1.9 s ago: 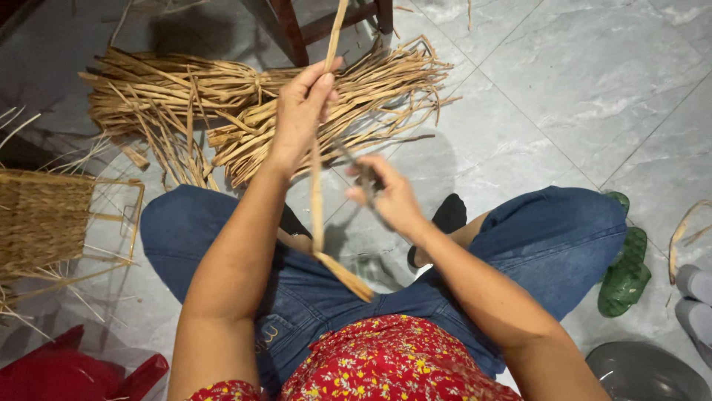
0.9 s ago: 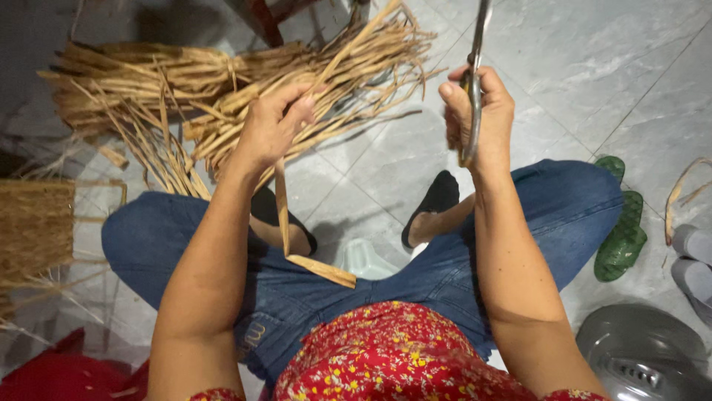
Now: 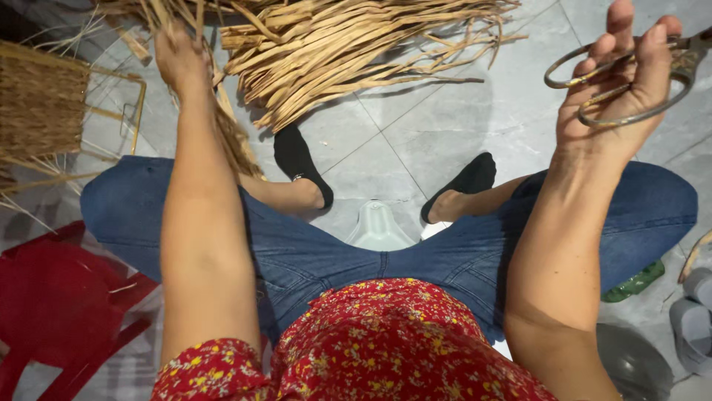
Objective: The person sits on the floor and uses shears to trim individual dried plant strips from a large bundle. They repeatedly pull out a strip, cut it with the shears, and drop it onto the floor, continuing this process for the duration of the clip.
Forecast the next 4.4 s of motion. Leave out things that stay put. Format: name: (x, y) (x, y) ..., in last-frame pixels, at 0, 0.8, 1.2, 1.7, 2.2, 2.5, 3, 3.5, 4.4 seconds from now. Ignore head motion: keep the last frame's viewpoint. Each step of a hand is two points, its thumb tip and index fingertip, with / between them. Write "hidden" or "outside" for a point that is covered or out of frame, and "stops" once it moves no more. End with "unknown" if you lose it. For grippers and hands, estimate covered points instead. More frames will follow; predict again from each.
metal shears: (662, 61) (640, 74) (633, 72) (631, 66) (488, 99) (550, 85) (368, 187) (547, 80) (594, 65)
dried plant strip with dark tip: (384, 82) (384, 82) (379, 103) (448, 83) (488, 64) (483, 87) (367, 46) outside (422, 49)
left hand: (179, 24)/(183, 22) (318, 115)/(318, 115) (319, 121)/(316, 117) (409, 99)/(407, 100) (446, 81)/(454, 78) (426, 69)/(436, 84) outside outside (410, 64)/(430, 60)
right hand: (655, 40)/(657, 42) (623, 58)/(633, 47) (614, 58)/(624, 45) (602, 53)/(616, 34) (444, 119)/(480, 82) (478, 106)/(506, 78) (368, 210)/(354, 185) (497, 100)/(522, 69) (544, 74)/(568, 50)

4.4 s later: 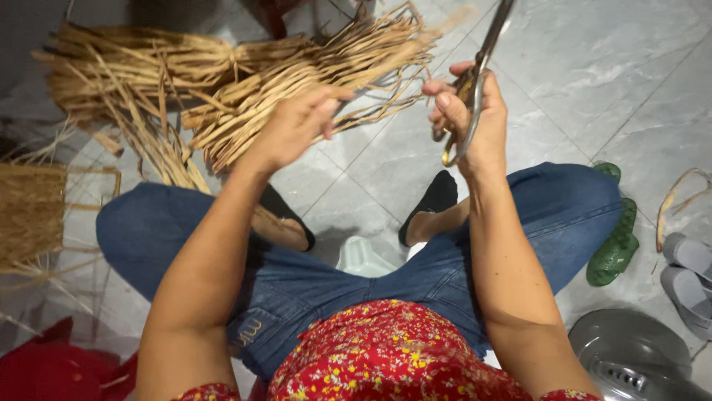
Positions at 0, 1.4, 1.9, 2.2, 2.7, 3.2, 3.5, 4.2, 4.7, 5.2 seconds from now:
metal shears: (477, 76) (519, 65) (534, 87) (523, 89) (515, 86) (514, 83) (470, 85) (418, 120) (434, 99) (476, 81)
long dried plant strip: hidden hidden hidden hidden (330, 127) (382, 87) (349, 31) outside (246, 3) (282, 19)
left hand: (337, 105)/(353, 99) (266, 141)/(264, 136) (300, 155)/(299, 154) (303, 153)/(300, 151) (313, 157)/(315, 153) (383, 71)/(386, 69) outside/(323, 6) outside outside (263, 7)/outside
right hand: (441, 91)/(457, 70) (499, 57)/(508, 48) (508, 83)/(520, 69) (497, 90)/(507, 75) (489, 87)/(499, 73) (484, 83)/(495, 68) (441, 94)/(448, 78) (387, 135)/(403, 103) (405, 115)/(415, 104) (429, 97)/(449, 79)

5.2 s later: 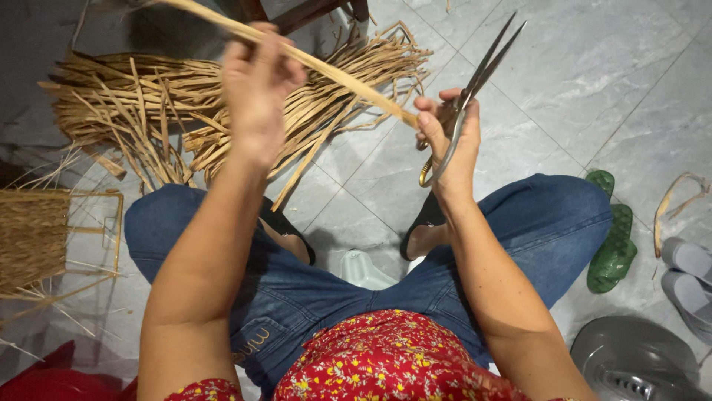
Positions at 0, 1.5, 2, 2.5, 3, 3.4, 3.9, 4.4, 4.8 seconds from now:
metal shears: (463, 100) (440, 107) (463, 94) (524, 82) (501, 79) (504, 91) (507, 90) (479, 88) (408, 116)
long dried plant strip: (284, 48) (336, 114) (351, 134) (180, 148) (173, 180) hidden hidden hidden hidden
thick dried plant strip: (325, 134) (325, 134) (325, 134) (325, 134) (325, 134) (325, 134) (378, 97) (350, 82) (356, 88)
left hand: (267, 37)/(270, 31) (340, 116)/(346, 125) (373, 133)/(377, 136) (211, 90)/(219, 92) (159, 157)/(144, 158) (305, 192)/(304, 183) (353, 159)/(367, 152) (353, 83)/(367, 78) (348, 102)/(367, 101)
right hand: (420, 115)/(438, 99) (413, 129)/(426, 108) (429, 112)/(450, 87) (506, 70)/(522, 62) (482, 71)/(492, 60) (485, 83)/(496, 69) (486, 84)/(497, 71) (455, 103)/(461, 81) (390, 158)/(403, 111)

